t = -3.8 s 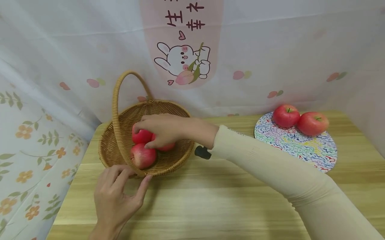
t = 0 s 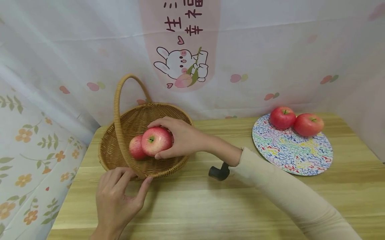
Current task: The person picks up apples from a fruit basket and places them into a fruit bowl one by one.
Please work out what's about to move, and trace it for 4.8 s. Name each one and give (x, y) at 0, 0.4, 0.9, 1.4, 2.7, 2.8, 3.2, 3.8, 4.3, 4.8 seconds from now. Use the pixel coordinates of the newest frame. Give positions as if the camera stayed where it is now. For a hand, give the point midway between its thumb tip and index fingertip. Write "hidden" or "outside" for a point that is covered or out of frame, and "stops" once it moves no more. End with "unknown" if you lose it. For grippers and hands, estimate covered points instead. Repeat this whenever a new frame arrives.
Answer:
red apple: (156, 142) (162, 136) (177, 134) (187, 132) (224, 119) (226, 118) (236, 118) (272, 111) (275, 115) (278, 117)
right hand: (154, 143) (160, 137) (175, 134) (186, 130) (225, 118) (228, 118) (238, 116) (274, 110) (277, 113) (280, 115)

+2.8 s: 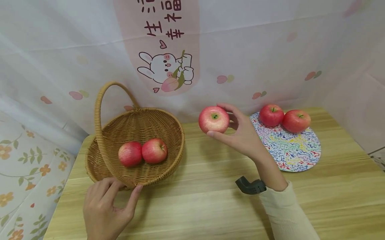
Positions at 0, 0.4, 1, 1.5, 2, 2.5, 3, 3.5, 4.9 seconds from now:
red apple: (214, 120) (223, 119) (259, 111) (262, 114) (265, 116) (272, 117) (279, 119) (281, 121) (281, 131)
right hand: (215, 119) (226, 117) (261, 109) (264, 112) (267, 113) (274, 115) (282, 116) (286, 118) (283, 126)

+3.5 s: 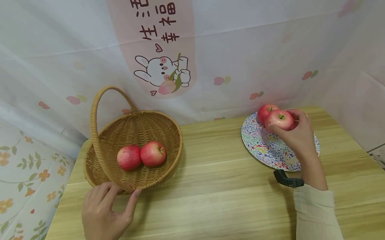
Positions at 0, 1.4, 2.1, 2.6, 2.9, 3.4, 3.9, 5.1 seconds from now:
red apple: (279, 121) (279, 131) stops
right hand: (284, 118) (282, 125) (282, 126) (283, 125) (287, 122) (282, 118) (253, 113) (165, 115)

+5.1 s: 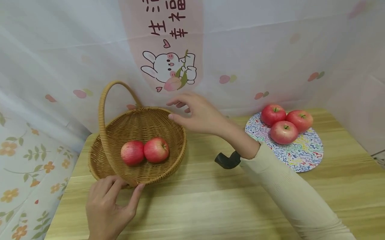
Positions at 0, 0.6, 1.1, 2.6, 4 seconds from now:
red apple: (132, 153) (132, 153) (132, 153) (131, 153) (128, 146)
right hand: (171, 111) (147, 123) (138, 129) (123, 157) (125, 150)

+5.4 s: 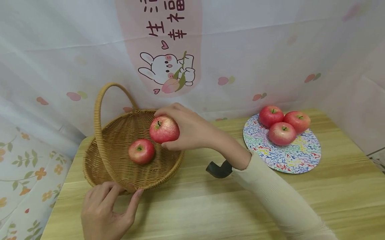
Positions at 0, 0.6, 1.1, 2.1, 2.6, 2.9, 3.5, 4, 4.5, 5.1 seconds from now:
red apple: (164, 130) (189, 128) (205, 127) (238, 119) (249, 117) (256, 117) (260, 119) (260, 121) (257, 125) (258, 127)
right hand: (161, 132) (185, 128) (202, 126) (235, 117) (246, 115) (253, 116) (256, 117) (257, 120) (256, 123) (257, 125)

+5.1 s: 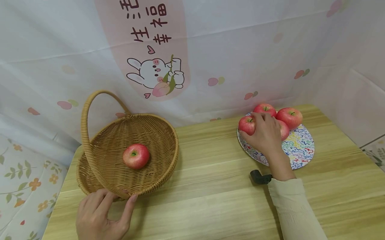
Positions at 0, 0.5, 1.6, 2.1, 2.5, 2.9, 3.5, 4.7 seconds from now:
right hand: (249, 124) (248, 125) (240, 120) (235, 120) (226, 120) (218, 122) (203, 125) (142, 124)

